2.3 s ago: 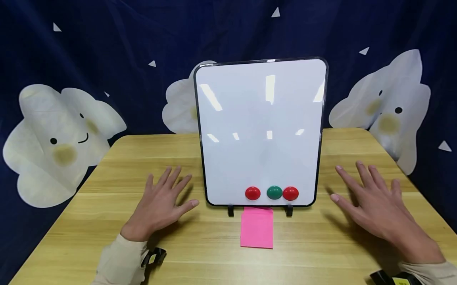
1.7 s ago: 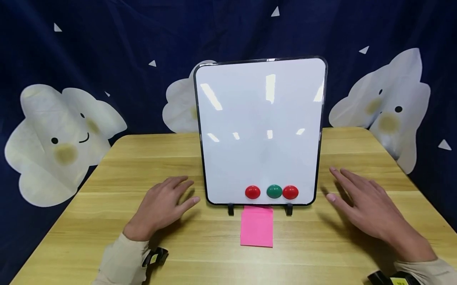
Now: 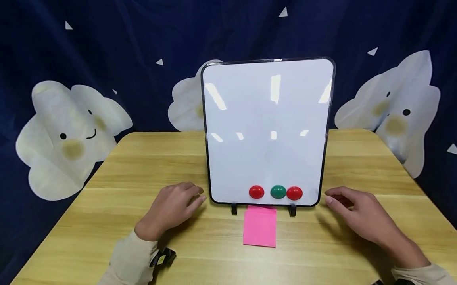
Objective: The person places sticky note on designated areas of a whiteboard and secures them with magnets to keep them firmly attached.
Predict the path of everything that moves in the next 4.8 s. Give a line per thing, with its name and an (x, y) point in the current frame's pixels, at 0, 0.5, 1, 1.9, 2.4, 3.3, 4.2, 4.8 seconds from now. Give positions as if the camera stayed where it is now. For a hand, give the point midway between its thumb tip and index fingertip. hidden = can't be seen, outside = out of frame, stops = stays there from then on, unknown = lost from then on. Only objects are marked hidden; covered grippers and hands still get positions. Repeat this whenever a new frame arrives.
left hand: (201, 197) (208, 206) (222, 216) (245, 223) (250, 220) (245, 227) stops
right hand: (325, 196) (320, 201) (304, 206) (271, 219) (268, 222) (268, 223) (274, 226) (272, 223)

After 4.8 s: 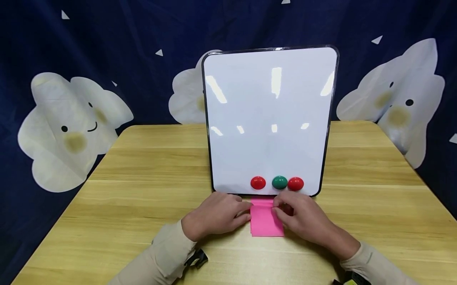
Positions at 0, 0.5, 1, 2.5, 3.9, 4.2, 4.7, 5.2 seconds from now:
pink sticky note: (266, 218) (270, 218) (271, 214) (275, 200) (282, 192) (283, 190) (286, 188) (287, 187)
right hand: (273, 213) (275, 208) (279, 199) (282, 194) (292, 188) (294, 187) (296, 185) (298, 183)

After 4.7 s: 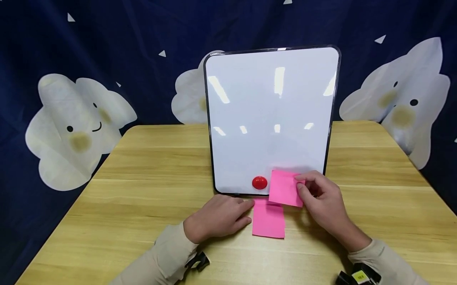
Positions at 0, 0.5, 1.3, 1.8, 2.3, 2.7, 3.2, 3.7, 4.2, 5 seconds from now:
pink sticky note: (287, 188) (288, 187) (297, 171) (303, 156) (308, 145) (311, 140) (316, 133) (318, 132) (317, 132) (313, 131)
right hand: (298, 185) (299, 183) (311, 165) (317, 149) (324, 138) (325, 131) (337, 121) (336, 121) (337, 121) (333, 122)

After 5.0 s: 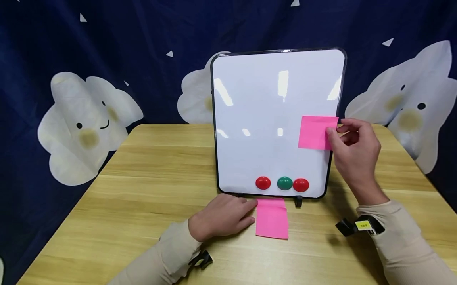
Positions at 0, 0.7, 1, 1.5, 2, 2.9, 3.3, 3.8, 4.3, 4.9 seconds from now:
left hand: (251, 216) (252, 216) (252, 216) (253, 213) (261, 199) (294, 190) (302, 187) (300, 184) stops

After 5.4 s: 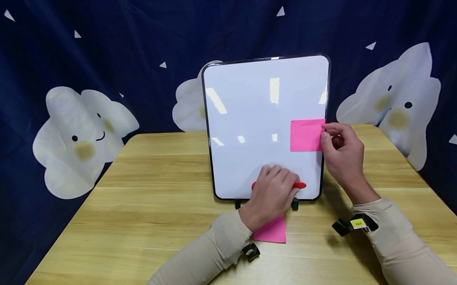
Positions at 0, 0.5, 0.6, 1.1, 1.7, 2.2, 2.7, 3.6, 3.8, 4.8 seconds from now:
red round magnet: (298, 185) (299, 179) (299, 178) (299, 169) (303, 149) (305, 141) (305, 131) (306, 122) stops
left hand: (297, 185) (299, 180) (299, 179) (297, 169) (299, 151) (301, 144) (300, 135) (302, 123) stops

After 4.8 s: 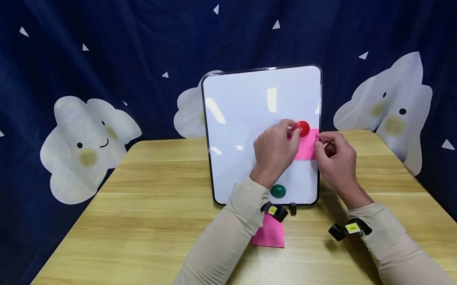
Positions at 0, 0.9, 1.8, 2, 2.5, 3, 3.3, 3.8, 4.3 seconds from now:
left hand: (296, 129) (296, 130) (285, 142) (280, 148) (268, 158) (265, 164) (265, 173) (265, 193) (264, 211)
right hand: (318, 139) (318, 139) (318, 139) (318, 139) (318, 139) (320, 139) (322, 139) (315, 142) (308, 147)

